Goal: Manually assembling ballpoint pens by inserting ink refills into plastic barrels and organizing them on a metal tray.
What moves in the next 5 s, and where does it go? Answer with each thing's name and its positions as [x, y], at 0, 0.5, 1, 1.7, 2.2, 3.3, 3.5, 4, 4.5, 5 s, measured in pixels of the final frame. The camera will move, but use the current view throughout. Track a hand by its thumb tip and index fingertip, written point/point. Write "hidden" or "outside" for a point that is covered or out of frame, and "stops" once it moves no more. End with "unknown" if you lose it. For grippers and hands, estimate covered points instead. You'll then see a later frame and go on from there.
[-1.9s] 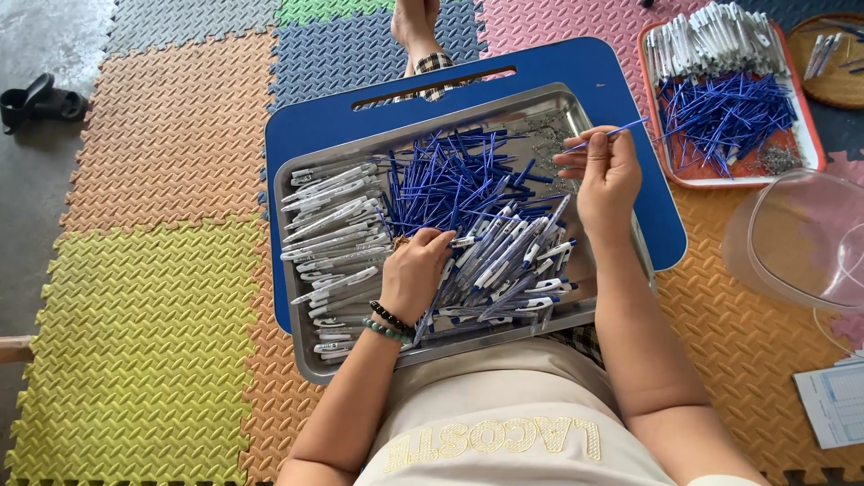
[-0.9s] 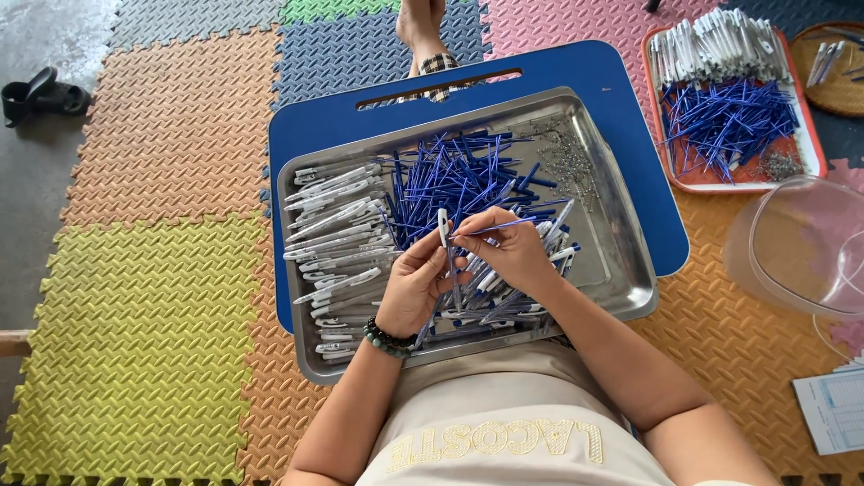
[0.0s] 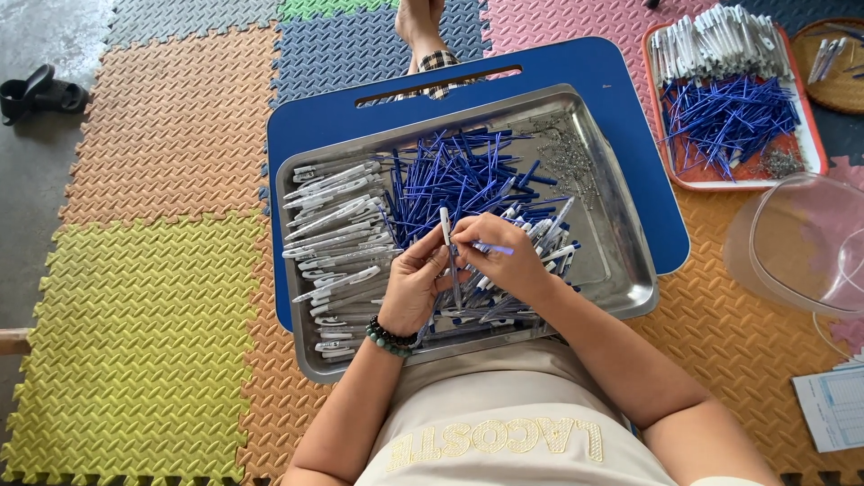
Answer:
blue ink refill: [489, 247] [496, 183] [513, 186] [499, 210] [528, 173] [553, 168] [542, 175] [547, 176] [508, 202] [500, 236]
clear pen barrel with white clip: [450, 252] [453, 257] [470, 279] [464, 284] [435, 276] hidden hidden hidden hidden hidden
clear pen barrel with white clip: hidden hidden hidden hidden hidden hidden hidden [429, 304] [389, 240] [448, 256]
left hand: [443, 249]/[441, 223] [450, 253]/[449, 224] [466, 277]/[473, 250] [459, 276]/[466, 243] [428, 256]/[433, 239] [438, 265]/[439, 259] [443, 280]/[435, 269] [437, 314]/[426, 303] [387, 223]/[386, 213] [447, 256]/[438, 223]
right hand: [454, 249]/[457, 245] [464, 219]/[503, 161] [509, 172]/[498, 180] [473, 220]/[471, 234] [531, 168]/[519, 177] [546, 169]/[533, 171] [544, 172]/[528, 181] [524, 182]/[526, 176] [483, 216]/[486, 214] [466, 244]/[470, 238]

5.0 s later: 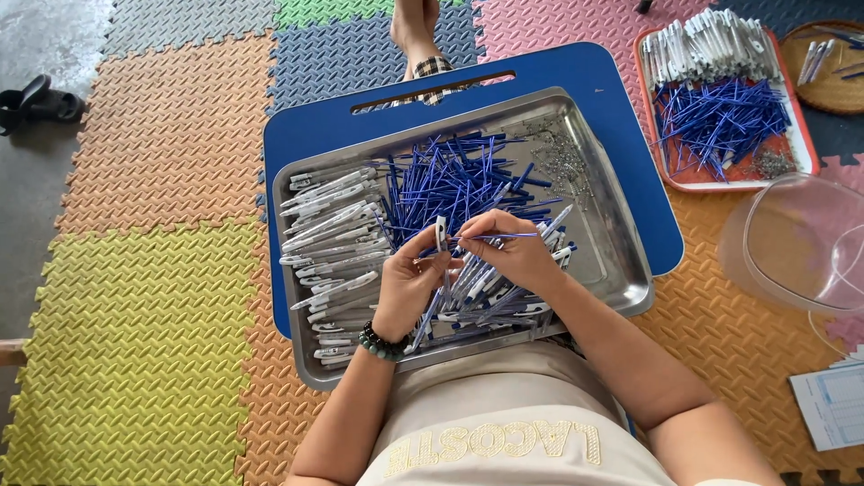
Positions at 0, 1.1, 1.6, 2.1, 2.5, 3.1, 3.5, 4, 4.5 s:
blue ink refill: [495, 236] [490, 261] [514, 217] [508, 210] [503, 213] [506, 207] [504, 203] [514, 166] [484, 220]
clear pen barrel with white clip: [444, 257] [446, 256] [442, 264] [455, 274] [451, 278] [451, 277] [449, 278] [432, 292] [428, 297]
left hand: [443, 257]/[434, 224] [458, 269]/[440, 227] [448, 267]/[437, 231] [460, 282]/[456, 246] [452, 287]/[451, 251] [453, 283]/[450, 248] [451, 288]/[448, 253] [439, 294]/[434, 251] [431, 278]/[437, 251]
right hand: [462, 244]/[466, 239] [455, 256]/[466, 258] [471, 227]/[474, 204] [469, 218]/[464, 224] [467, 226]/[462, 229] [465, 223]/[469, 231] [464, 222]/[469, 232] [477, 186]/[500, 163] [453, 240]/[441, 251]

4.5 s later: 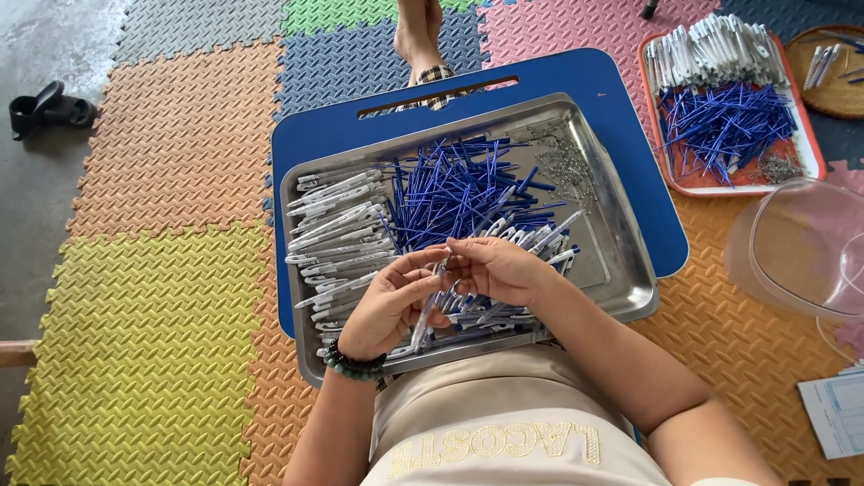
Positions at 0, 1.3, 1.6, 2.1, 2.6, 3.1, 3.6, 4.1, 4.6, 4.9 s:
blue ink refill: [486, 220] [599, 133] [597, 134] [603, 131] [596, 133] [544, 184] [493, 235] [479, 202] [510, 192] [483, 227]
clear pen barrel with white clip: [431, 297] [340, 286] stops
clear pen barrel with white clip: hidden hidden hidden hidden hidden hidden [435, 232] [454, 268] stops
left hand: [433, 278]/[440, 252] [333, 296]/[322, 294] [352, 287]/[346, 270] [456, 285]/[469, 274] [521, 317]/[545, 285] [514, 319]/[525, 291] [427, 232]/[433, 218] [449, 258]/[459, 234] [452, 267]/[452, 233] [452, 267]/[451, 233]
right hand: [455, 240]/[444, 251] [602, 117]/[591, 130] [603, 120]/[592, 130] [605, 116]/[592, 129] [589, 126]/[578, 142] [519, 196]/[517, 190] [478, 246]/[479, 238] [466, 208]/[455, 215] [502, 190]/[473, 215] [454, 249]/[459, 243]

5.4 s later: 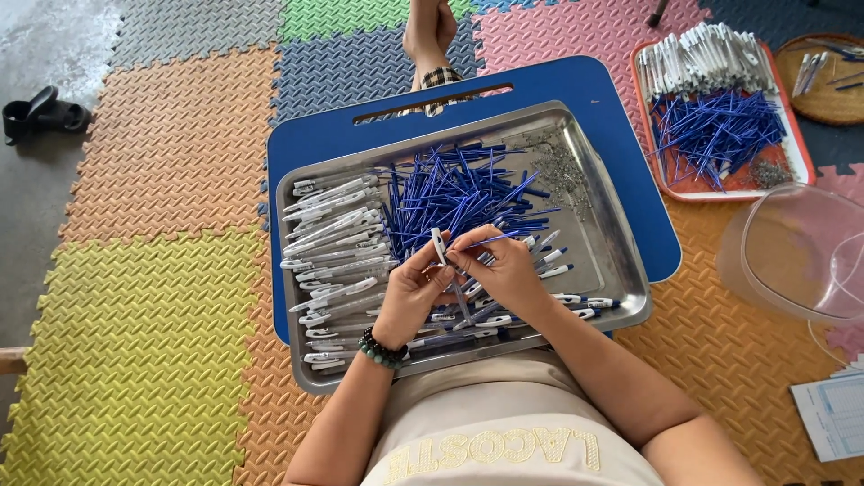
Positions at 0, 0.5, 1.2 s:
blue ink refill: [489, 240] [484, 237] [505, 211]
clear pen barrel with white clip: [450, 270] [450, 273] [456, 288]
left hand: [449, 269]/[443, 232] [449, 269]/[444, 237] [455, 285]/[460, 253]
right hand: [452, 258]/[457, 255] [458, 251]/[456, 239] [465, 224]/[460, 230]

